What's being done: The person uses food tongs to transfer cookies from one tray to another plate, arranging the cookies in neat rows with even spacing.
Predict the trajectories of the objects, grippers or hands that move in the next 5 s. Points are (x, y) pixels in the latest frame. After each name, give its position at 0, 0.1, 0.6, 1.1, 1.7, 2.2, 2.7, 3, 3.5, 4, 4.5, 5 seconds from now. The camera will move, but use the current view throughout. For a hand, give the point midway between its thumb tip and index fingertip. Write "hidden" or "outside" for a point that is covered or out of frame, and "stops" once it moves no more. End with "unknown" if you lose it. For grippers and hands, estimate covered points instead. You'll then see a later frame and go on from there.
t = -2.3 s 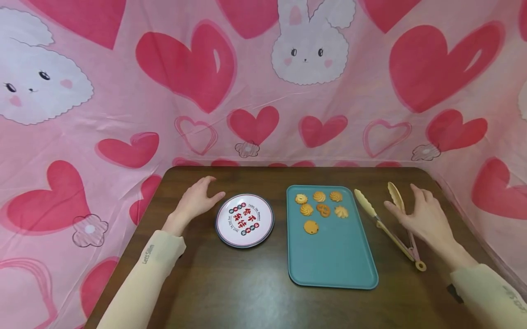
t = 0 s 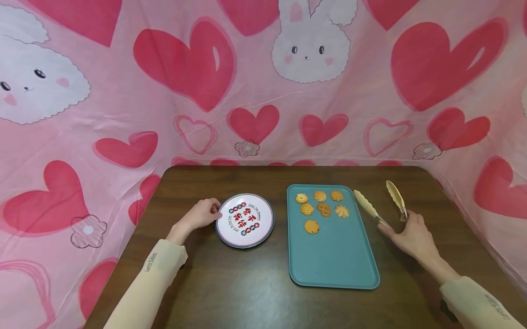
yellow-tipped food tongs: (393, 222) (393, 219) (399, 206) (392, 200) (373, 199) (366, 202) (366, 202) (365, 202) (365, 202) (363, 200) (347, 195) (325, 193)
white plate with red characters: (245, 219) (245, 219) (250, 223) (253, 223) stops
round ridged cookie: (337, 196) (337, 196) (337, 196) (337, 196) (337, 196) (337, 196) (337, 196) (337, 193) (337, 193) (336, 191) (319, 187) (297, 187)
left hand: (220, 213) (220, 213) (225, 215) (229, 216) stops
right hand: (398, 221) (399, 219) (404, 209) (396, 202) (376, 201) (369, 204) (368, 204) (368, 204) (368, 203) (366, 201) (351, 197) (328, 195)

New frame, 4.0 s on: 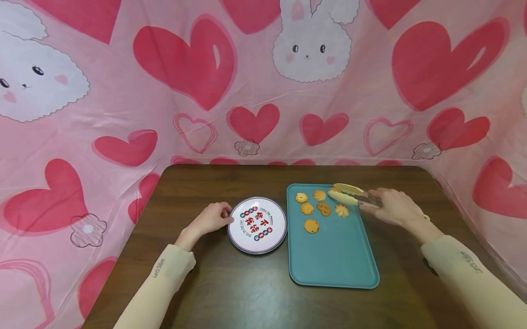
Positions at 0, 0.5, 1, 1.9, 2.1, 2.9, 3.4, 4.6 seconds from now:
yellow-tipped food tongs: (364, 199) (348, 194) (325, 192) (287, 200) (280, 202) (268, 211) stops
round ridged cookie: (337, 190) (320, 186) (297, 186) (260, 197) (253, 200) (242, 209) stops
right hand: (367, 200) (351, 196) (328, 195) (289, 202) (282, 206) (270, 213) stops

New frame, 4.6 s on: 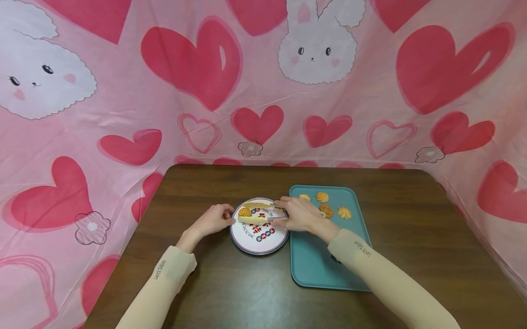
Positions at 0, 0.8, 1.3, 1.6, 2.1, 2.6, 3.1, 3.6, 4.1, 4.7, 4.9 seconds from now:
yellow-tipped food tongs: (271, 213) (275, 209) (295, 203) (310, 200) (335, 198) (355, 204) (370, 213) (374, 216) stops
right hand: (272, 216) (276, 211) (296, 205) (313, 202) (339, 200) (359, 205) (375, 215) (379, 219) stops

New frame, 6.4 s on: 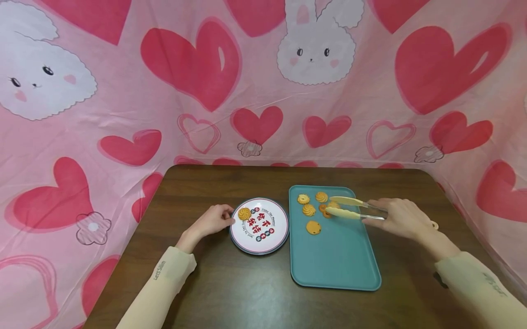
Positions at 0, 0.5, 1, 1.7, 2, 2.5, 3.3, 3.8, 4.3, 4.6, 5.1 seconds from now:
yellow-tipped food tongs: (364, 211) (347, 211) (329, 211) (309, 215) (300, 217) (283, 220) (270, 227) stops
flower-shaped cookie: (333, 206) (317, 208) (299, 209) (281, 215) (271, 218) (255, 221) (243, 229) stops
right hand: (368, 214) (351, 214) (332, 214) (312, 218) (302, 221) (284, 223) (270, 229) stops

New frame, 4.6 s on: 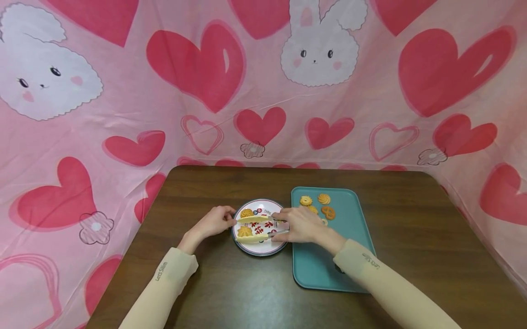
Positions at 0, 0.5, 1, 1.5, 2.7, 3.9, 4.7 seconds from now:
yellow-tipped food tongs: (272, 228) (271, 226) (280, 217) (303, 203) (345, 199) (351, 201) (351, 202)
right hand: (271, 231) (272, 229) (282, 220) (306, 206) (348, 201) (354, 204) (354, 203)

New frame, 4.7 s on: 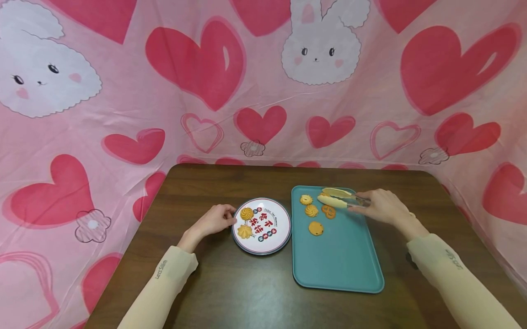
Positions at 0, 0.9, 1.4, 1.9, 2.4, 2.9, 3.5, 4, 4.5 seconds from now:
yellow-tipped food tongs: (352, 201) (352, 200) (352, 198) (342, 195) (324, 194) (306, 195) (292, 203) (289, 206) (289, 207)
round golden cookie: (324, 195) (325, 194) (325, 192) (315, 189) (297, 190) (279, 193) (266, 202) (264, 205) (263, 206)
right hand: (355, 203) (355, 203) (356, 201) (346, 198) (327, 198) (308, 199) (294, 207) (290, 210) (289, 210)

